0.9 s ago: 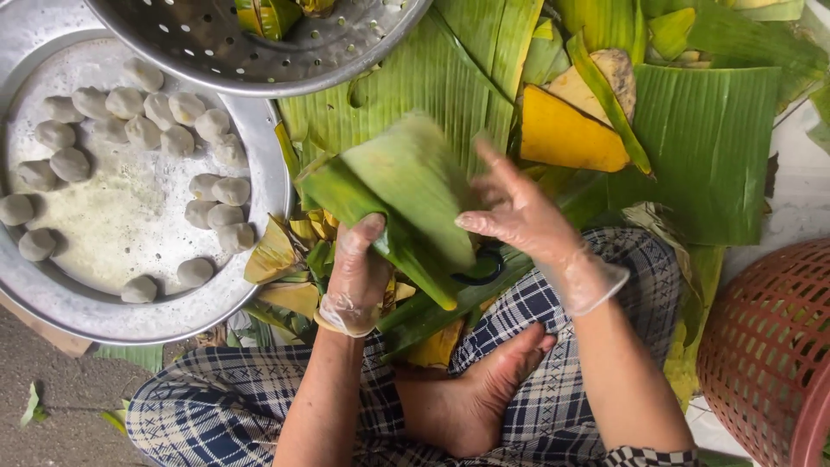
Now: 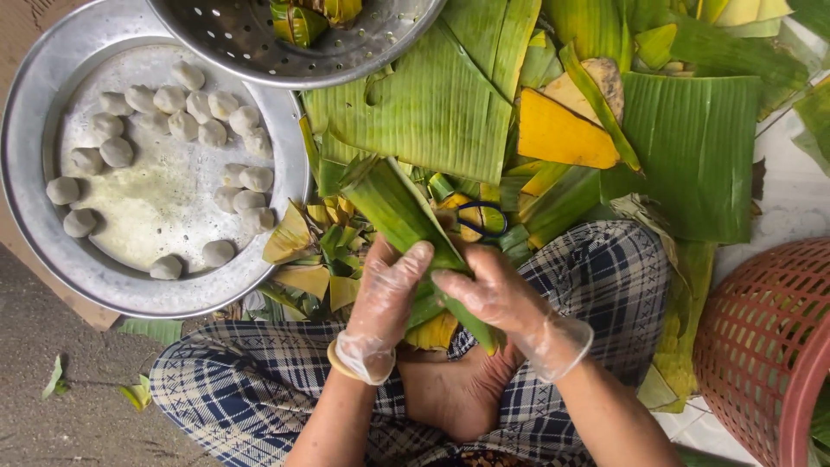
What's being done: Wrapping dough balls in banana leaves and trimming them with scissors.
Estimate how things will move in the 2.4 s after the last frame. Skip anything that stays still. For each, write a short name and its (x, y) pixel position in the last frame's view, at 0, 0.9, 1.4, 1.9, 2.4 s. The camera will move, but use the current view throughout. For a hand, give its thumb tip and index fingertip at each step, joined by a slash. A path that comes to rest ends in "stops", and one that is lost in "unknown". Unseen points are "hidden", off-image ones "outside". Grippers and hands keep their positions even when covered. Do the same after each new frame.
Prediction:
green banana leaf wrapper: (415, 240) (426, 251) (374, 230) (364, 214) (391, 217)
left hand: (429, 244)/(417, 210) (471, 310)/(448, 213) (394, 203)/(407, 203) (392, 196)/(395, 201) (422, 218)/(439, 215)
right hand: (439, 285)/(429, 274) (493, 289)/(476, 237) (475, 243)/(470, 231) (465, 266)/(460, 249) (476, 276)/(468, 264)

